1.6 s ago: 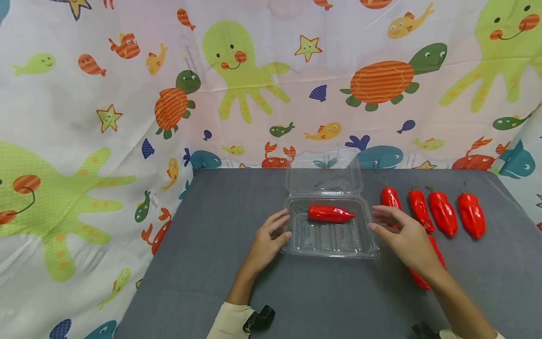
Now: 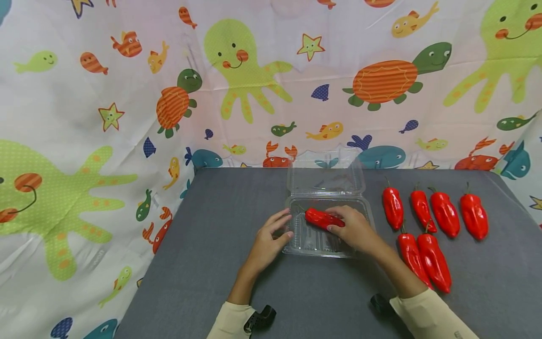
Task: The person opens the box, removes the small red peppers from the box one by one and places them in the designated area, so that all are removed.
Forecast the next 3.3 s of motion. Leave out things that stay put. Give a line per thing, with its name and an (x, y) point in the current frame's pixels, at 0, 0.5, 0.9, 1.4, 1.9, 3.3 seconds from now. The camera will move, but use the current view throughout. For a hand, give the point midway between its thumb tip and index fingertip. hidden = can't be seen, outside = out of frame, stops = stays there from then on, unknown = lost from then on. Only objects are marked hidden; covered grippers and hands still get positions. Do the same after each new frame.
small red pepper: (326, 221) (324, 226) (326, 227) (338, 219) (380, 218) hidden
right hand: (328, 219) (326, 224) (329, 223) (342, 214) (385, 214) unknown

